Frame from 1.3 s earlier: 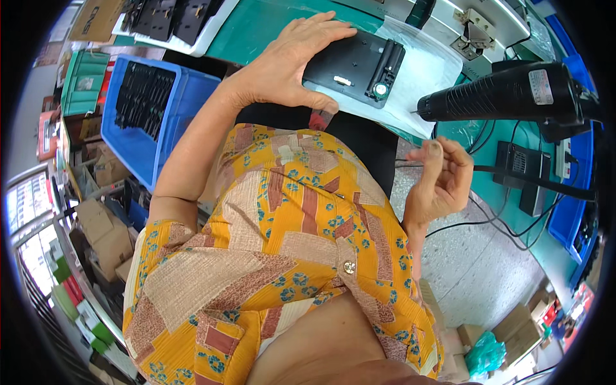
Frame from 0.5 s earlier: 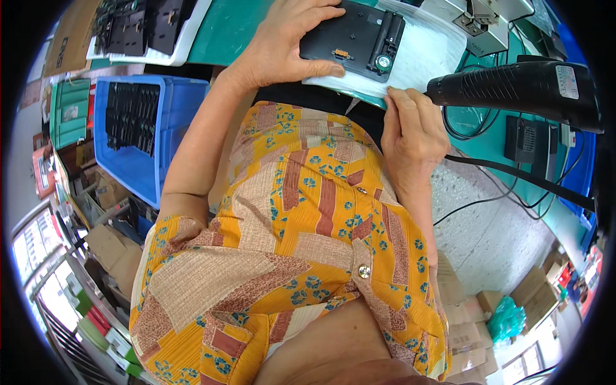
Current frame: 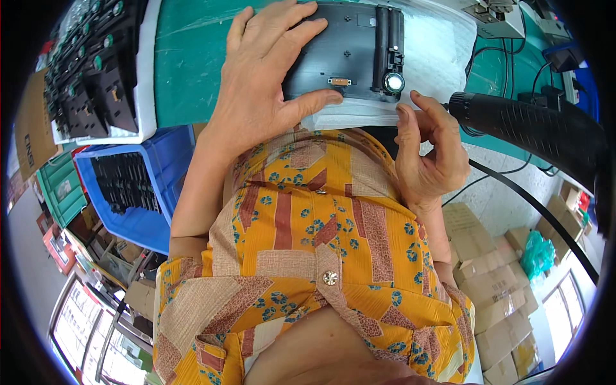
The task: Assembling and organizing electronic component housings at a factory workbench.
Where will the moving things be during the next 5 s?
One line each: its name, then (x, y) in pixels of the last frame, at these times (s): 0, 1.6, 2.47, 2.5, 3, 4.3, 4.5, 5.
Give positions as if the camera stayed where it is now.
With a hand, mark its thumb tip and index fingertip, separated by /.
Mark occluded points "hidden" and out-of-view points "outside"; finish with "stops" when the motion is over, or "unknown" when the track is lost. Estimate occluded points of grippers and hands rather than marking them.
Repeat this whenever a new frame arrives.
black electric screwdriver: (531, 128) (546, 115) (551, 50) (547, 35) hidden (531, 46) (536, 65) (521, 86)
left hand: (340, 92)/(319, 19) (356, 90)/(379, 81) (376, 123)/(395, 104) (377, 123)/(396, 105) (383, 123)/(398, 103) (372, 111)/(392, 96) (365, 100)/(390, 89) (365, 95)/(376, 81)
right hand: (400, 109)/(416, 98) (563, 152)/(572, 81) unknown

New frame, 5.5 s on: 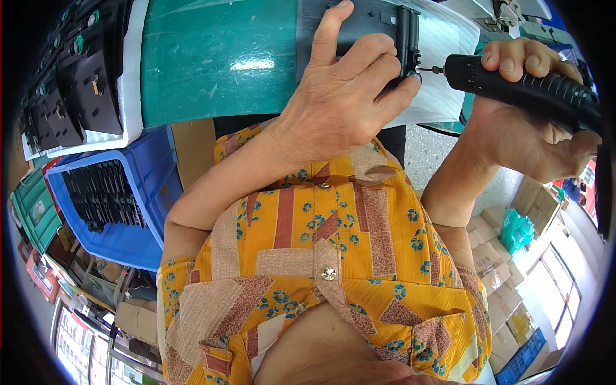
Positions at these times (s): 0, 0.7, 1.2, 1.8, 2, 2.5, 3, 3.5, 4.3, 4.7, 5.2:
black electric screwdriver: (527, 90) (532, 104) (548, 113) hidden hidden hidden (553, 126) (523, 120) (519, 127) (518, 170) (518, 159)
left hand: (393, 92)/(403, 81) (389, 105)/(409, 91) (390, 106)/(406, 92) (396, 114)/(412, 97) (398, 120)/(415, 101) (397, 120)/(414, 101) (386, 99)/(407, 90) (380, 79)/(404, 72) (385, 78)/(409, 71) (400, 94)/(409, 82) (401, 94)/(412, 83)
right hand: (591, 171)/(567, 73) (566, 227)/(561, 75) (550, 209)/(541, 75) unknown

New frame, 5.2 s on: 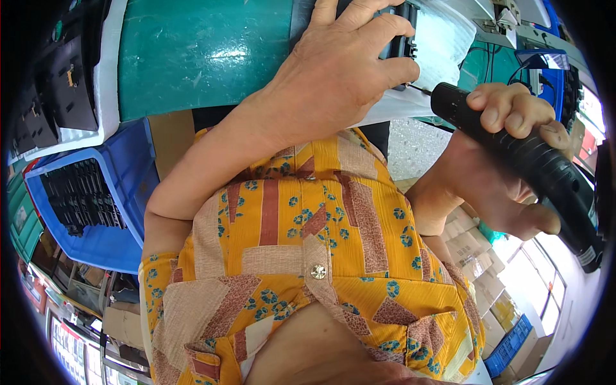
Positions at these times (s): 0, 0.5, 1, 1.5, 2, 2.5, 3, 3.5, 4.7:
black electric screwdriver: (520, 154) (523, 147) (520, 102) (517, 127) (497, 96) (503, 102) (506, 177) (509, 164) (522, 129)
left hand: (396, 83)/(408, 72) (394, 86)/(410, 78) (394, 78)/(403, 65) (380, 67)/(404, 63) (376, 55)/(402, 53) (379, 56)/(406, 52) (401, 87)/(422, 83) (396, 79)/(397, 68) (404, 66)/(433, 61)
right hand: (535, 269)/(554, 142) (545, 272)/(561, 149) (584, 216)/(542, 76) (555, 215)/(554, 126) (556, 223)/(573, 153) (546, 234)/(562, 168) (508, 279)/(531, 202) (515, 314)/(553, 164) (564, 178)/(545, 96)

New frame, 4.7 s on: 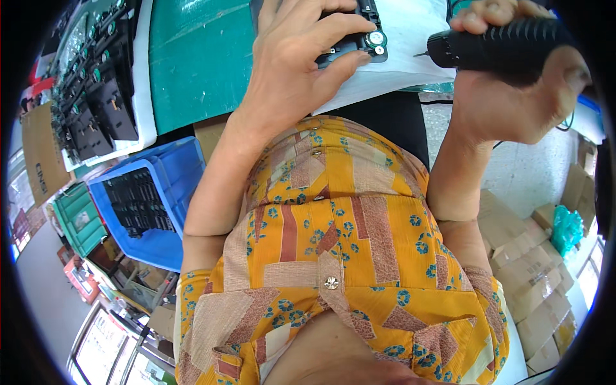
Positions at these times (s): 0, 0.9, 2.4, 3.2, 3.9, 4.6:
black electric screwdriver: (505, 48) (503, 35) hidden hidden hidden (486, 17)
left hand: (372, 49)/(379, 29) (296, 70)/(294, 50) (320, 67)/(319, 64) (317, 67)/(314, 60) (318, 73)/(311, 71) (325, 41)/(317, 42)

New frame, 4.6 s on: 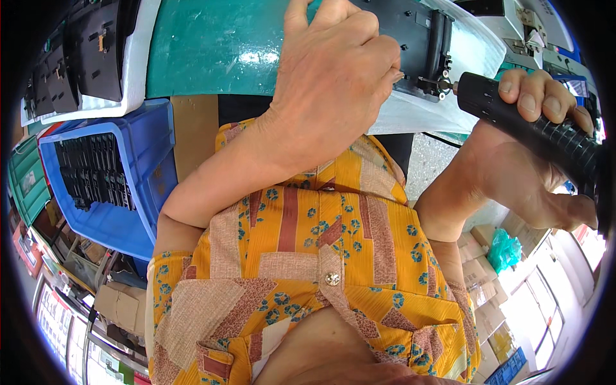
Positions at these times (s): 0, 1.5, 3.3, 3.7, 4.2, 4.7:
black electric screwdriver: (539, 127) (524, 124) (533, 149) (533, 149) (527, 130) (528, 139)
left hand: (390, 51)/(386, 50) (392, 76)/(393, 73) (402, 87)/(409, 79) (400, 79)/(406, 67) (386, 79)/(400, 66) (392, 89)/(400, 81)
right hand: (570, 254)/(580, 136) (559, 255)/(564, 116) (558, 295)/(587, 178) (543, 300)/(584, 172) (550, 276)/(576, 145) (546, 286)/(571, 153)

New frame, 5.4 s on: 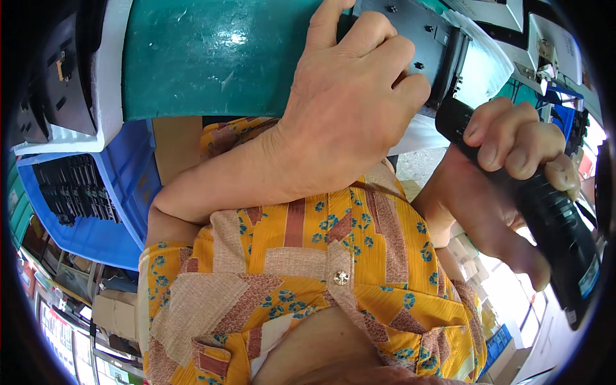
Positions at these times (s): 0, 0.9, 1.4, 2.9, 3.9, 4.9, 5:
black electric screwdriver: (529, 193) (584, 165) (591, 146) (544, 154) (529, 159) (529, 212) (531, 218)
left hand: (384, 94)/(384, 92) (369, 79)/(382, 74) (360, 83)/(377, 72) (393, 91)/(421, 72) (385, 97)/(405, 78) (383, 92)/(393, 76) (391, 99)/(402, 84)

